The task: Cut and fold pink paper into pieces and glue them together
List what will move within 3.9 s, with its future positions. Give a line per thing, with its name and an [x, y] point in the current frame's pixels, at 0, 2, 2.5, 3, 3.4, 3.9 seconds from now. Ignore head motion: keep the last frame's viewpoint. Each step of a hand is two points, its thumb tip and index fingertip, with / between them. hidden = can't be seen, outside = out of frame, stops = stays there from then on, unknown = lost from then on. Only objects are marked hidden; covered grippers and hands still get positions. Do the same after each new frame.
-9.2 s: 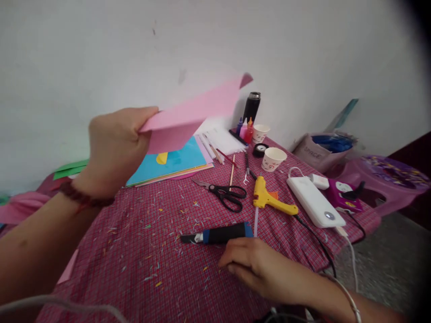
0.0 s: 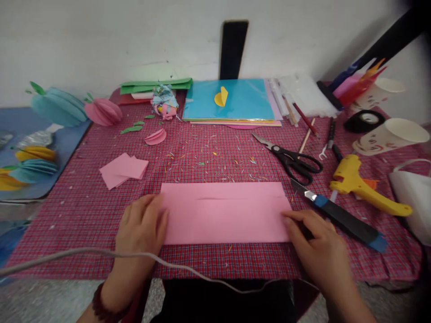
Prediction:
folded pink half-round paper cutouts: [156, 137] [156, 137] [155, 137] [185, 175] [222, 223] [139, 192]
left hand: [164, 211]/[163, 198] [182, 263]/[191, 233] [156, 136]/[156, 134] unknown

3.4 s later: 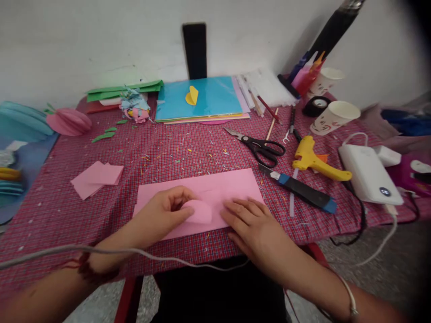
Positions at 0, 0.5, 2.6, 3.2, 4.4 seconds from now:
large pink paper sheet: [201, 197] [196, 203] [191, 194] [206, 190] [201, 192]
folded pink half-round paper cutouts: [197, 212] [114, 196] [113, 195] [113, 195] hidden
left hand: [195, 206]/[194, 204] [111, 210]/[117, 190] [159, 219]/[180, 205] [196, 234]/[204, 212] unknown
right hand: [232, 227]/[220, 213] [234, 218]/[222, 210] [248, 188]/[243, 184] [224, 226]/[210, 203] [246, 227]/[232, 201]

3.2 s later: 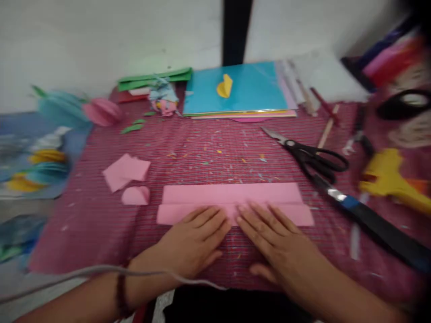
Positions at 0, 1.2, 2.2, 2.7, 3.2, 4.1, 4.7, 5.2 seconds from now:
large pink paper sheet: [232, 201] [226, 202] [217, 198] [216, 200] [211, 209] [209, 210] stops
folded pink half-round paper cutouts: [136, 196] hidden [260, 211] [262, 212] [254, 213] [253, 212] [251, 213] [250, 215]
right hand: [251, 248]/[238, 219] [278, 253]/[265, 220] [280, 251]/[275, 225] [282, 251]/[276, 227] [290, 250]/[275, 227] [293, 243]/[283, 234] [292, 242]/[267, 223] [293, 244]/[265, 224]

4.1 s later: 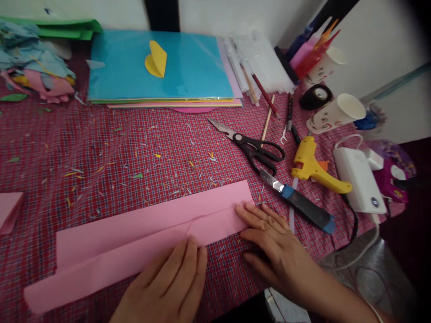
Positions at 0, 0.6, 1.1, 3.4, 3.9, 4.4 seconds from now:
large pink paper sheet: [155, 240] [153, 242] [153, 237] [146, 231] [144, 234] [152, 231]
left hand: [193, 285]/[204, 260] [195, 280]/[207, 257] [170, 290]/[190, 269] unknown
right hand: [250, 245]/[241, 239] [250, 241]/[225, 233] [250, 242]/[223, 233] [229, 219]/[233, 230] [234, 216]/[232, 215] [245, 233]/[235, 224]

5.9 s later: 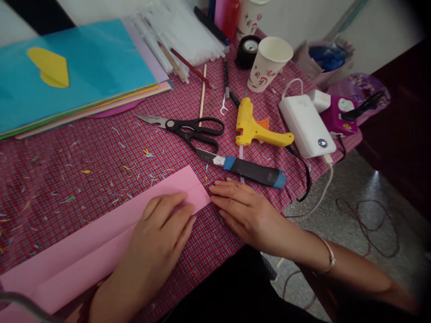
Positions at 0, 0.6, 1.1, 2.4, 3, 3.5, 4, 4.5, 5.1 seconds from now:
large pink paper sheet: [111, 242] [108, 243] [103, 248] [118, 240] [134, 227] [110, 259] [98, 264] [125, 269] [135, 252]
folded pink half-round paper cutouts: [195, 197] [196, 198] [192, 201] hidden [130, 151] stops
left hand: [189, 217]/[195, 210] [191, 218]/[197, 214] [176, 232]/[187, 222] unknown
right hand: [222, 211]/[207, 203] [222, 211]/[208, 202] [222, 213]/[204, 205] [230, 211]/[209, 208] [224, 211]/[207, 207] [230, 202]/[212, 193] [198, 228]/[187, 209] [194, 198]/[199, 203] [192, 196]/[202, 197]

